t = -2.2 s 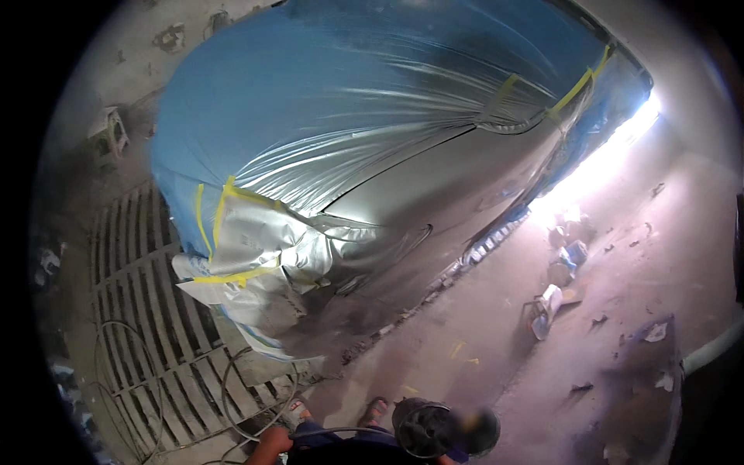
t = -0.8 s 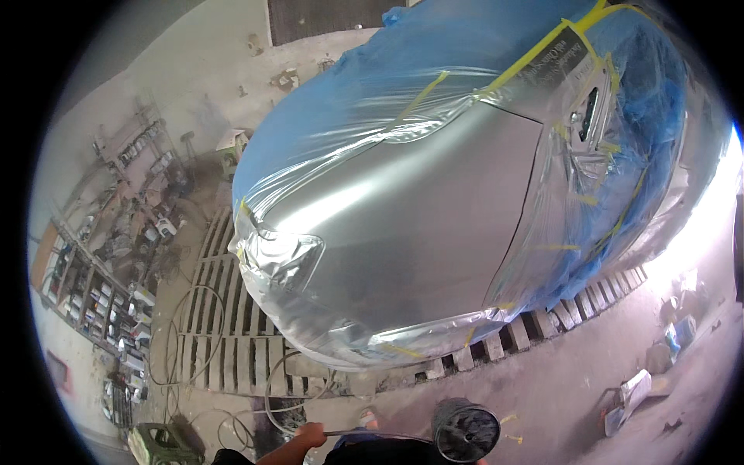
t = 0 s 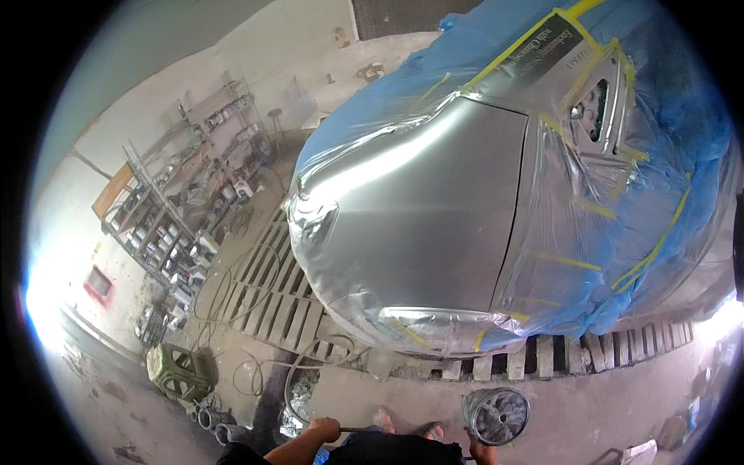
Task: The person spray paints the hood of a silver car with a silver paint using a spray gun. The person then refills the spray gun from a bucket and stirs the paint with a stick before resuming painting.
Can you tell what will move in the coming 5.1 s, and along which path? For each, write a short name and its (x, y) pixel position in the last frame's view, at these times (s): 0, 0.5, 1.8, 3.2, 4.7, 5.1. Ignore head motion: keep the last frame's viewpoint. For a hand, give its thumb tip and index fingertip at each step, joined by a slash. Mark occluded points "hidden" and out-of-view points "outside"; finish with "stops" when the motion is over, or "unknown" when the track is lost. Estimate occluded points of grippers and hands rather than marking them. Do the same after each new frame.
spray gun with metal cup: hidden hidden hidden (483, 420) (478, 435) (466, 434)
round black spray cup lid: hidden hidden hidden (488, 417) (479, 430) (468, 429)
air hose: (288, 389) (289, 394) (291, 397) (306, 378) (333, 350) (312, 361)

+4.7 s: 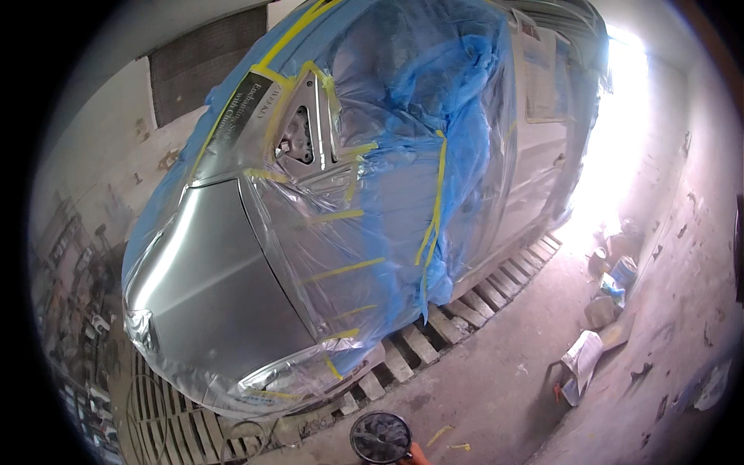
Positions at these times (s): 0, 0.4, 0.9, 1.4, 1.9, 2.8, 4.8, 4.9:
spray gun with metal cup: (384, 442) (373, 446) (356, 446) (264, 464) (195, 462) (109, 364) (99, 379) (96, 380)
round black spray cup lid: (380, 437) (371, 442) (365, 438) (271, 455) (200, 452) (109, 335) (97, 392) (96, 391)
air hose: (232, 439) (223, 457) outside outside hidden hidden (84, 350) (87, 352)
right hand: (388, 455)/(384, 444) (380, 459)/(377, 447) outside/(359, 457) outside outside (106, 385)/(112, 391) (94, 376)/(97, 373) (86, 372)/(91, 372)

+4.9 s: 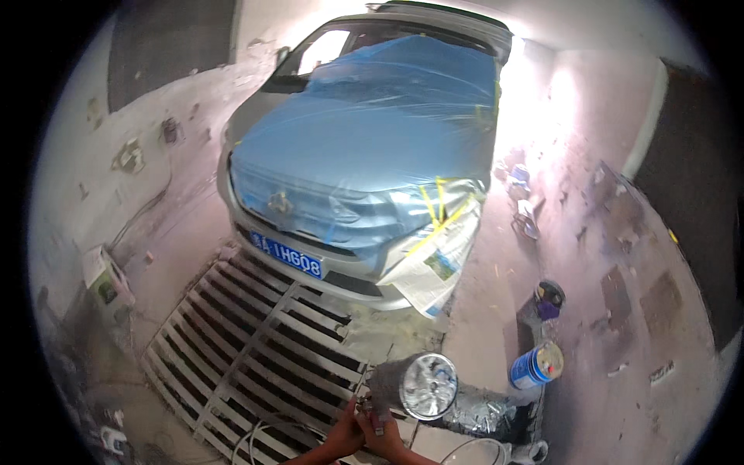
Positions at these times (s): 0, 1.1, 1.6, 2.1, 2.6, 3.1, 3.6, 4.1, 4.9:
spray gun with metal cup: (393, 391) (457, 408) (463, 412) (467, 425) (475, 420) (480, 428) (476, 424) (482, 415) (518, 407)
round black spray cup lid: (429, 386) (488, 412) (517, 400) (523, 405) (537, 405) (544, 411) (577, 407) outside outside
air hose: (267, 428) (351, 427) (342, 409) (347, 417) (363, 421) (359, 422) (493, 464) (543, 428) (545, 442)
left hand: (370, 431)/(359, 403) (431, 426)/(421, 402) (434, 430)/(434, 404) (446, 434)/(452, 417) (449, 436)/(452, 415) (456, 440)/(463, 426) (449, 434)/(444, 429) (466, 422)/(472, 410) (500, 415)/(505, 401)
right hand: (360, 418)/(363, 406) (531, 405)/(537, 394) (499, 399)/(528, 387) (510, 421)/(522, 392) (520, 411)/(542, 391) (527, 424)/(544, 399) (565, 423)/(579, 396) outside outside

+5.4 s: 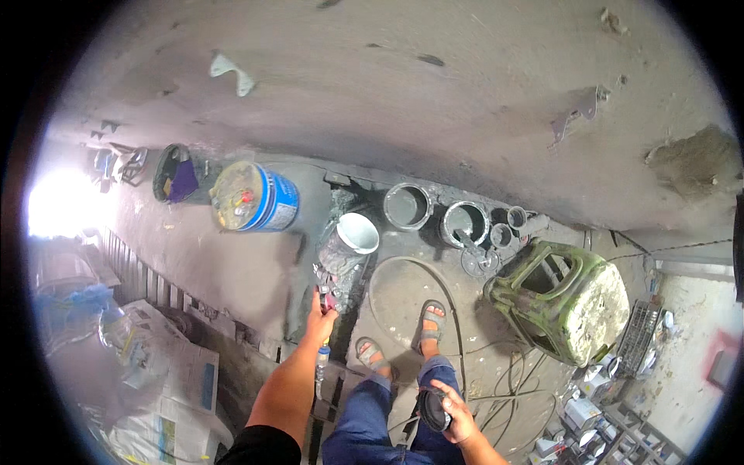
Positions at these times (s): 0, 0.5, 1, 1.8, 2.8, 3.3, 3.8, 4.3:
spray gun with metal cup: (339, 256) (367, 230) (366, 225) (348, 232) (277, 303) (268, 354) (290, 308) (293, 321)
round black spray cup lid: (434, 409) (466, 384) (462, 383) (455, 382) (369, 375) (316, 354) (323, 298) (314, 317)
air hose: (413, 262) (424, 258) (423, 257) (415, 256) (342, 274) (271, 428) (275, 391) (276, 408)
left hand: (335, 314)/(316, 291) (359, 280)/(332, 255) (356, 278)/(330, 252) (347, 282)/(340, 276) (304, 338)/(302, 341) (295, 368)/(301, 371) (311, 321)/(312, 317) (311, 338)/(313, 337)
right hand: (447, 400)/(433, 384) (484, 375)/(466, 365) (479, 372)/(458, 363) (470, 369)/(451, 361) (374, 356)/(367, 352) (309, 329)/(309, 339) (315, 274)/(309, 288) (289, 248)/(295, 251)

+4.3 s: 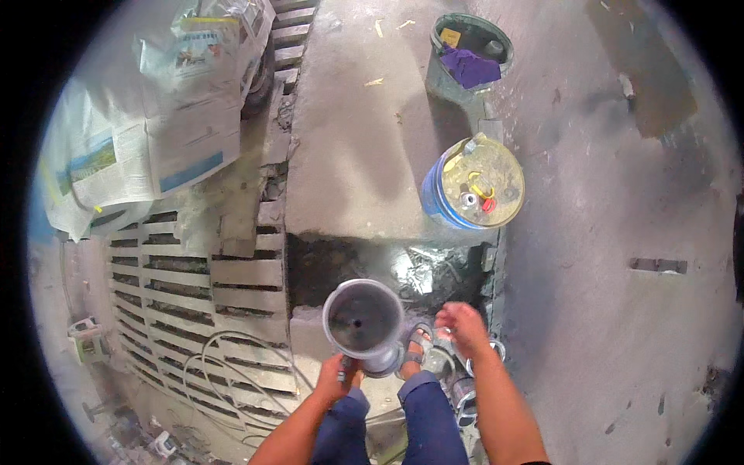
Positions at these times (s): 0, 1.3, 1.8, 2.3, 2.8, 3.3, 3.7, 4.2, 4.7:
spray gun with metal cup: (360, 325) (340, 293) (342, 293) (333, 282) (330, 287) (347, 283) (356, 283) (363, 299) (357, 315)
round black spray cup lid: (384, 360) (337, 335) hidden hidden hidden (330, 329) (353, 324) (351, 336) (348, 356)
air hose: (238, 343) (247, 351) (256, 380) (237, 371) (236, 366) (252, 360) (252, 352) (256, 359) (254, 362)
blue metal drum: (473, 185) (473, 185) (473, 185) (473, 185) (470, 188) (468, 189) (451, 207) (411, 243) (411, 253)
small wooden-handled brush: (460, 155) (460, 155) (473, 151) (522, 181) (493, 178) (490, 173) (459, 197) (404, 251) (379, 291)
small red cap: (488, 205) (508, 183) hidden hidden hidden hidden hidden hidden hidden
left hand: (358, 366)/(357, 362) (328, 340)/(324, 342) (323, 336)/(318, 336) (304, 316)/(304, 318) (302, 315)/(301, 319) (321, 326)/(317, 326) (342, 325)/(341, 325) (340, 336)/(339, 338) (341, 349)/(339, 350)
right hand: (452, 306)/(447, 308) (508, 160)/(502, 165) (466, 152)/(468, 159) (509, 198)/(510, 196) (491, 198)/(488, 195) (488, 192)/(488, 192) (453, 220)/(453, 216) (398, 274)/(399, 272) (380, 308)/(386, 292)

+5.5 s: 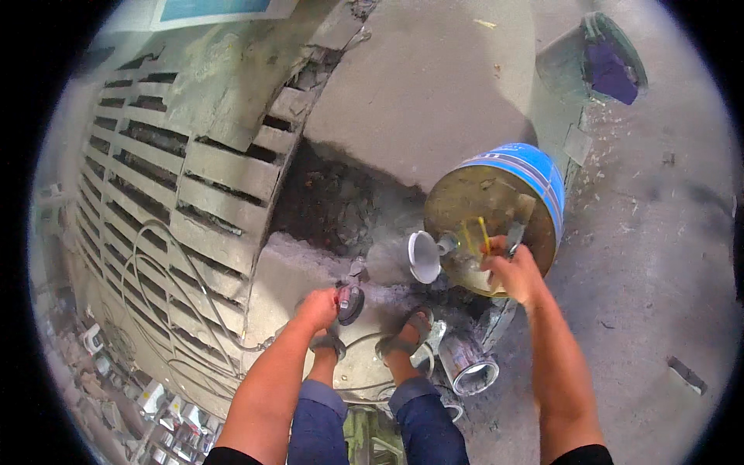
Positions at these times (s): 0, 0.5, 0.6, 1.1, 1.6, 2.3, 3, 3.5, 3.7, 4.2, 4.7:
spray gun with metal cup: (386, 265) (413, 273) (412, 278) (385, 292) (372, 279) (408, 291) (403, 285) stops
round black spray cup lid: (350, 305) (380, 305) (379, 311) (359, 332) (349, 318) (366, 314) hidden hidden hidden (350, 306) (349, 309)
air hose: (203, 291) (215, 289) (214, 288) (209, 294) (202, 303) (207, 311) (196, 298) stops
blue metal drum: (495, 219) (560, 196) (561, 193) (569, 193) stops
small wooden-handled brush: (515, 232) (602, 194) (604, 191) (606, 206) (608, 254) (483, 316) (501, 370) (517, 337) (522, 321) (473, 342) (499, 307)
left hand: (335, 302)/(334, 300) (360, 302)/(356, 298) (357, 306)/(354, 302) (342, 329)/(337, 318) (328, 320)/(325, 314) (351, 317)/(345, 314) (336, 300)/(326, 296) (329, 299)/(324, 293) (331, 301)/(325, 295) (332, 308)/(332, 300) (331, 310)/(330, 302)
right hand: (486, 262)/(482, 253) (585, 217)/(582, 212) (587, 211)/(584, 208) (589, 204)/(593, 200) (596, 273)/(599, 272) (495, 344)/(484, 326) (534, 387)/(533, 371) (549, 357)/(548, 341) (547, 355)/(550, 340) (490, 347)/(489, 336) (525, 313)/(511, 323)

